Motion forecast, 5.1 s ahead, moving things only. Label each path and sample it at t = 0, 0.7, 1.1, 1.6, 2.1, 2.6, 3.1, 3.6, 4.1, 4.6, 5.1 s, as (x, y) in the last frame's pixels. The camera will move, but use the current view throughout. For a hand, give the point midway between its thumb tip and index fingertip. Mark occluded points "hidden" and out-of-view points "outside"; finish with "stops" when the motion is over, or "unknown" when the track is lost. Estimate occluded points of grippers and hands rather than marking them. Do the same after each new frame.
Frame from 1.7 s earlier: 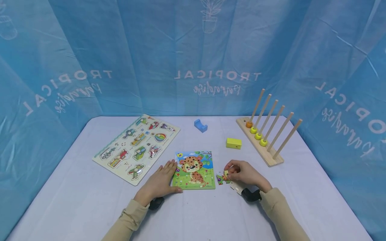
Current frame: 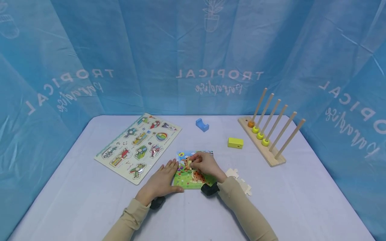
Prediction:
green corner jigsaw piece with leopard tail: (232, 174) (232, 174) (232, 174) (232, 174) (232, 174) (232, 174) (234, 171) (238, 169) (226, 166) (207, 175) (207, 179)
right hand: (186, 163) (185, 164) (184, 163) (202, 155) (230, 165) (229, 171) (231, 171) (234, 164) (223, 159) (205, 168) (202, 172)

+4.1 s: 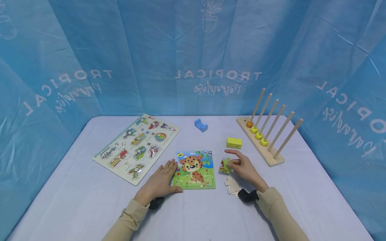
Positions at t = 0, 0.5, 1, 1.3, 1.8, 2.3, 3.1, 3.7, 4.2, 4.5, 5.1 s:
green corner jigsaw piece with leopard tail: (225, 166) (206, 176) (206, 179) (208, 179) stops
green corner jigsaw piece with grass: (233, 183) hidden hidden hidden hidden hidden (231, 173) (225, 163) (218, 159) (208, 163) (188, 174)
right hand: (221, 159) (204, 168) (201, 172) (201, 172) (200, 174) (216, 162) (224, 171) (221, 162) (213, 160) (204, 159) (183, 166)

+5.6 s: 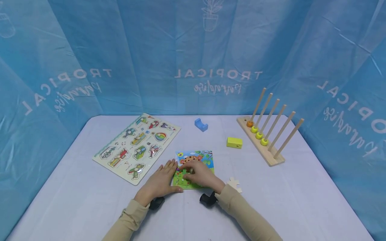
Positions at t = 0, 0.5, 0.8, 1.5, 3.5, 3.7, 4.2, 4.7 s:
green edge jigsaw piece with leopard paws: (235, 185) (235, 185) (235, 185) hidden (218, 156) (216, 157) (219, 154) (215, 157)
right hand: (177, 173) (176, 173) (176, 174) (206, 167) (216, 160) (216, 158) (219, 156) (216, 160)

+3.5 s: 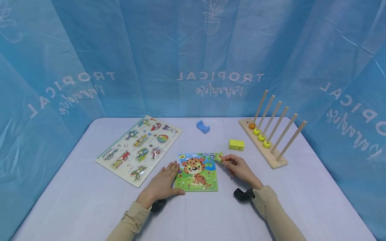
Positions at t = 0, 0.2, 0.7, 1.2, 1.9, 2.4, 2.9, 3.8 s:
green edge jigsaw piece with leopard paws: (220, 158) (217, 159) (221, 156) (217, 159) (215, 162) (211, 160) (200, 177) (198, 179)
right hand: (218, 162) (218, 160) (221, 158) (217, 162) (214, 159) (210, 160) (197, 170) (199, 172)

